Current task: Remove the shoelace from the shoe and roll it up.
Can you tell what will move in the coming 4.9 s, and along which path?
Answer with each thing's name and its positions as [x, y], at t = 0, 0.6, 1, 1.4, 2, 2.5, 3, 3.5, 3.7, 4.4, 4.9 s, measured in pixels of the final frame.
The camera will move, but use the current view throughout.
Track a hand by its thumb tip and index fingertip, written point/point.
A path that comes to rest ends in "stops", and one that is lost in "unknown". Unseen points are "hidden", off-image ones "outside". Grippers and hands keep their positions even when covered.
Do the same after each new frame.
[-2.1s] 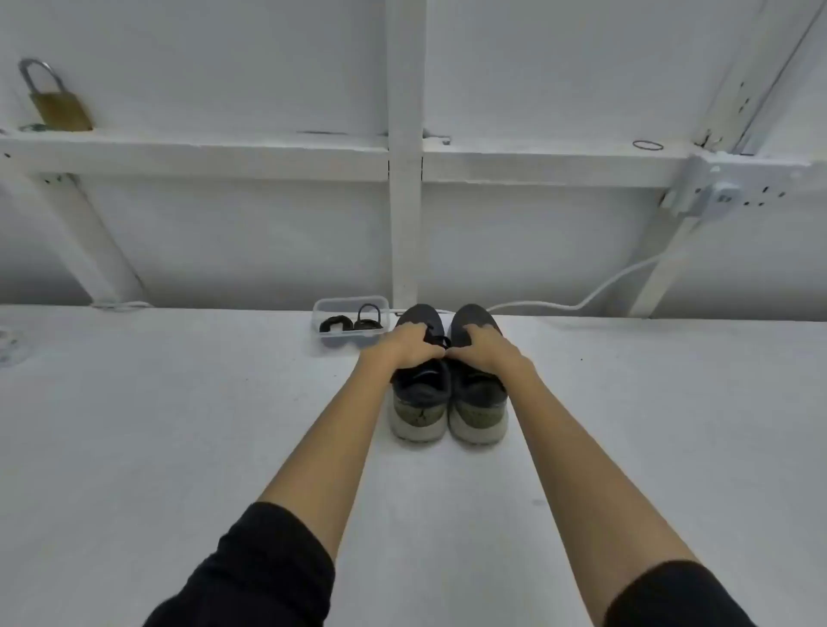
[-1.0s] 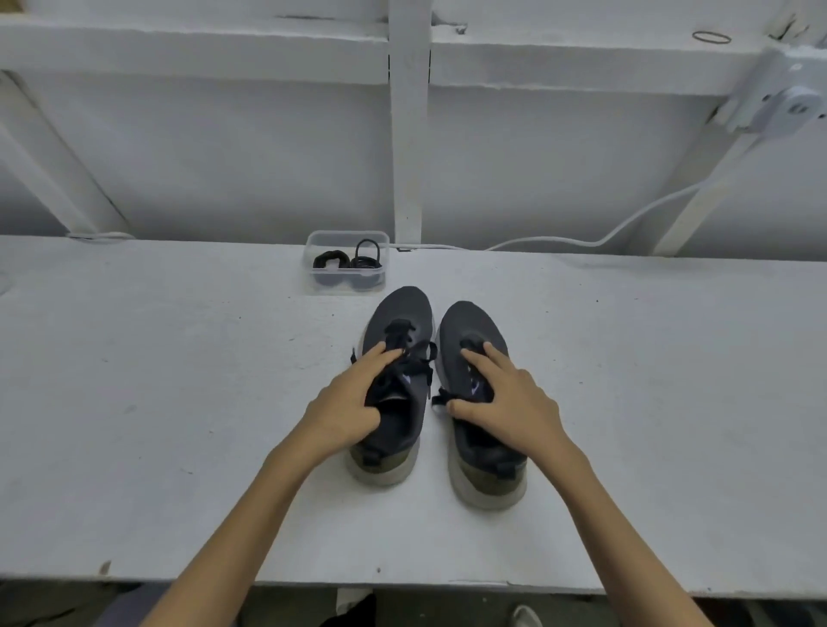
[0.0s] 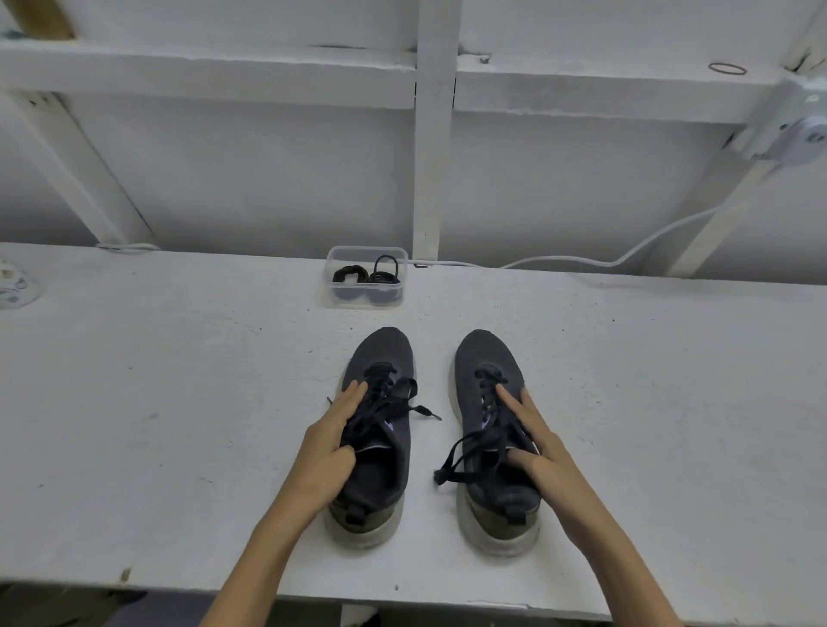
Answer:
dark gray sneaker: [373, 437] [361, 441] [360, 442] [360, 442] [360, 442] [360, 442] [360, 442] [360, 442] [360, 442] [364, 415] [363, 414]
dark gray sneaker: [495, 442] [483, 446] [486, 449] [486, 449] [486, 449] [486, 449] [486, 449] [484, 447] [484, 444] [476, 421] [476, 419]
clear plastic box of black laces: [366, 275] [366, 275] [366, 275] [366, 275] [412, 288] [546, 307] [576, 314] stops
flat black shoelace: [382, 402] [372, 405] [365, 411] [365, 411] [365, 411] [365, 411] [365, 411] [366, 408] [366, 408] [371, 381] [369, 385]
left hand: [338, 453]/[364, 381] [343, 458]/[357, 385] [302, 396]/[308, 372] [307, 405]/[312, 376] [305, 399]/[313, 376] [306, 401]/[314, 376] [306, 397]/[315, 378] [349, 466]/[349, 392] [339, 455]/[349, 392] [342, 428]/[351, 370] [348, 427]/[351, 379]
right hand: [502, 450]/[494, 383] [488, 458]/[483, 389] [505, 388]/[509, 355] [398, 296]/[413, 259] [431, 309]/[451, 299] [566, 327]/[580, 307] [592, 337]/[626, 305] [487, 485]/[494, 403] [487, 451]/[492, 397] [485, 423]/[487, 379] [445, 374]/[439, 355]

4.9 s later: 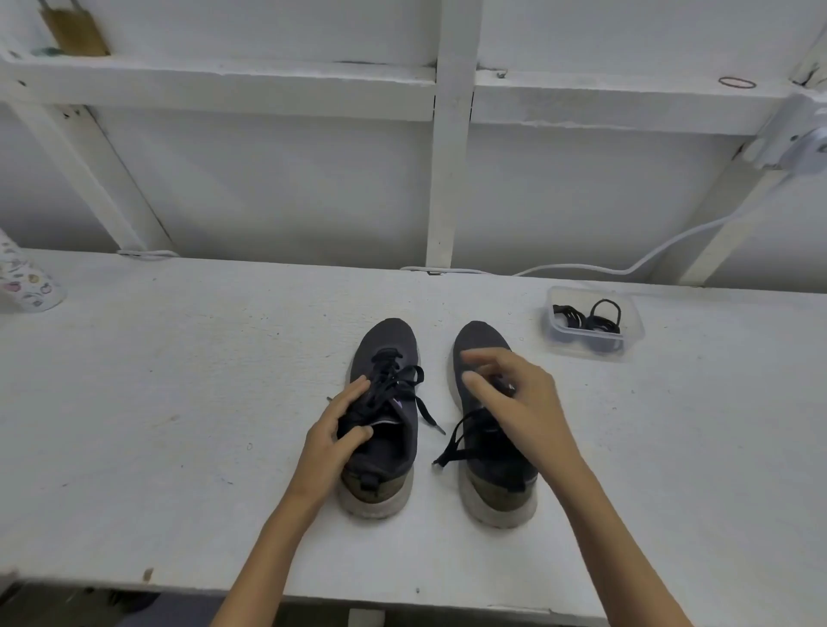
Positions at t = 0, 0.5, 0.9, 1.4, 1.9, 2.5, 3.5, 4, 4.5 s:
flat black shoelace: [388, 388] [381, 391] [396, 383] [385, 391] [391, 391] [411, 374] [349, 389] [382, 373] [380, 374]
left hand: [367, 429]/[370, 382] [375, 420]/[369, 379] [369, 415]/[374, 386] [369, 411]/[370, 387] [371, 410]/[371, 386] [368, 414]/[370, 390] [296, 390]/[283, 362] [370, 407]/[366, 390] [363, 405]/[358, 394]
right hand: [466, 376]/[460, 357] [383, 399]/[398, 398] [425, 375]/[435, 381] [384, 404]/[384, 389] [400, 392]/[403, 386] [483, 343]/[485, 343] [400, 402]/[413, 402] [387, 404]/[385, 392] [382, 398]/[392, 393]

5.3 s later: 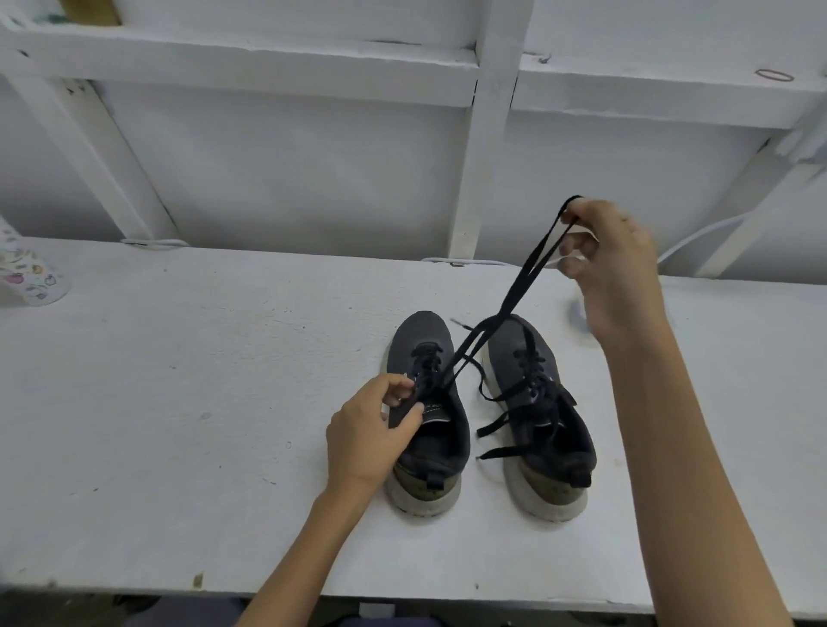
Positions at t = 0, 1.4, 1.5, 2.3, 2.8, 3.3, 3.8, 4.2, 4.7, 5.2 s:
flat black shoelace: [491, 323] [435, 364] [435, 364] [437, 365] [437, 363] [446, 363] [455, 363] [455, 361] [456, 366] [458, 367]
right hand: [569, 215]/[565, 214] [442, 386]/[444, 394] [445, 385]/[448, 392] [443, 388]/[454, 402] [442, 382]/[455, 394] [459, 374]/[471, 385] [480, 337]/[488, 357] [478, 335]/[483, 352] [479, 325]/[488, 347] [490, 311]/[495, 337]

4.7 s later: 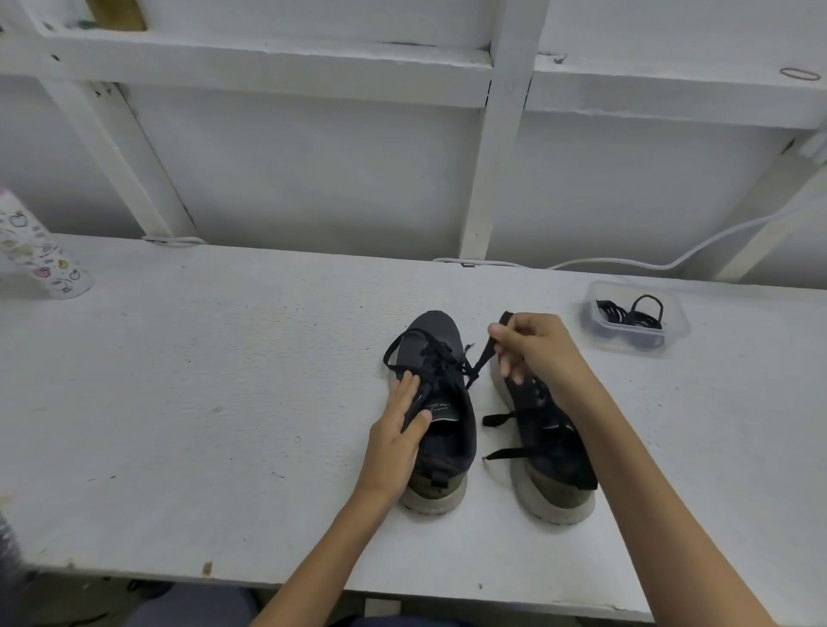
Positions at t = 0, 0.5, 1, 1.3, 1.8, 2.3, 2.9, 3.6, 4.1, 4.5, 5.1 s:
flat black shoelace: [464, 366] [465, 367] [465, 368] [461, 366] [443, 361] [440, 357] [437, 357] [434, 363] stops
left hand: [426, 410]/[415, 372] [426, 411]/[415, 372] [427, 412]/[416, 371] [426, 412]/[415, 371] [417, 386]/[427, 380] [422, 361]/[417, 369] [403, 352]/[405, 363] [421, 368]/[419, 386] [420, 370]/[413, 392] [383, 326]/[387, 346] [418, 363]/[416, 382]
right hand: [488, 325]/[496, 348] [499, 312]/[504, 338] [493, 316]/[501, 338] [479, 351]/[486, 367] [437, 387]/[448, 406] [440, 384]/[430, 394] [438, 382]/[431, 366] [441, 386]/[429, 382] [440, 384]/[429, 391] [441, 388]/[434, 394] [442, 388]/[441, 399]

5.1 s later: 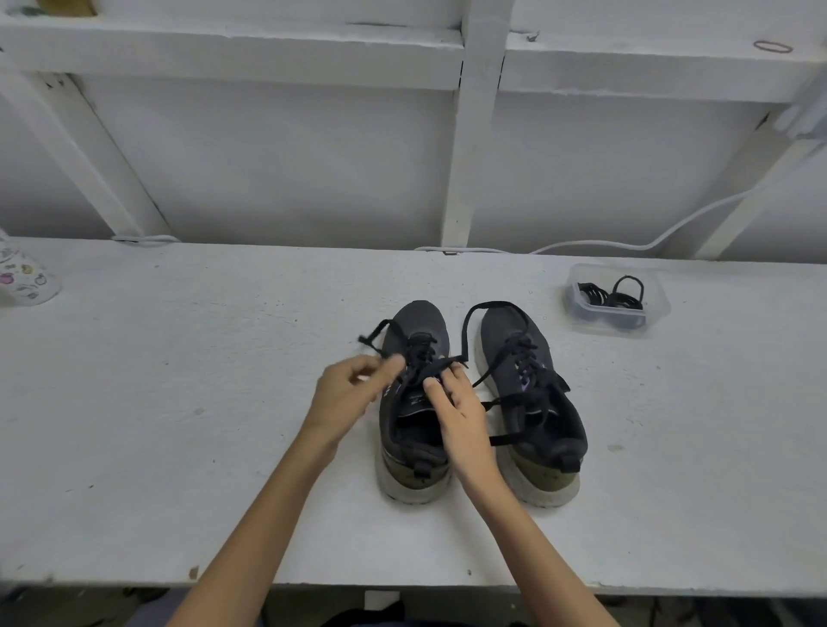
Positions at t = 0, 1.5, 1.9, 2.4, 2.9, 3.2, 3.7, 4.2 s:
flat black shoelace: [412, 354] [412, 345] [411, 340] [411, 339] [411, 342] [420, 341] [419, 339] [429, 342]
left hand: [400, 355]/[398, 374] [392, 374]/[398, 380] [388, 375]/[396, 381] [389, 376]/[396, 384] [359, 363]/[375, 385] [428, 393]/[410, 354] [413, 396]/[402, 351] [412, 398]/[402, 351]
right hand: [425, 379]/[424, 390] [424, 379]/[410, 366] [404, 391]/[413, 350] [396, 398]/[397, 373] [437, 351]/[441, 349] [439, 371]/[432, 368] [429, 340]/[436, 347] [444, 329]/[452, 345]

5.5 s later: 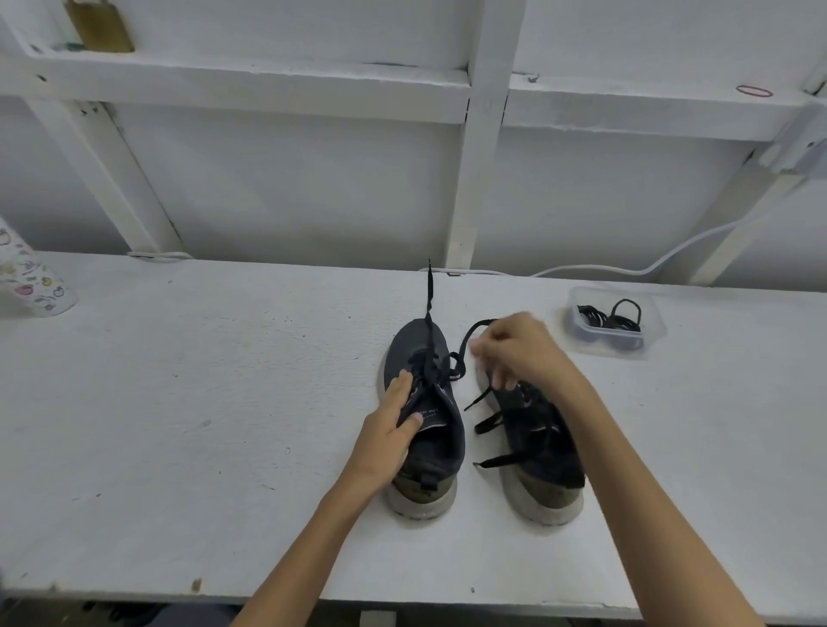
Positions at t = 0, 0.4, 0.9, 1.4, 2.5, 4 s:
flat black shoelace: [447, 361] [455, 356] [464, 351] [473, 342] [460, 359] [454, 359]
left hand: [417, 412]/[409, 366] [416, 413]/[408, 369] [417, 413]/[408, 369] [416, 414]/[409, 369] [416, 413]/[410, 368] [408, 363]/[404, 369]
right hand: [472, 342]/[479, 358] [481, 322]/[485, 341] [491, 310]/[495, 336] [500, 298]/[500, 317] [464, 356]/[465, 370] [429, 388]/[436, 367]

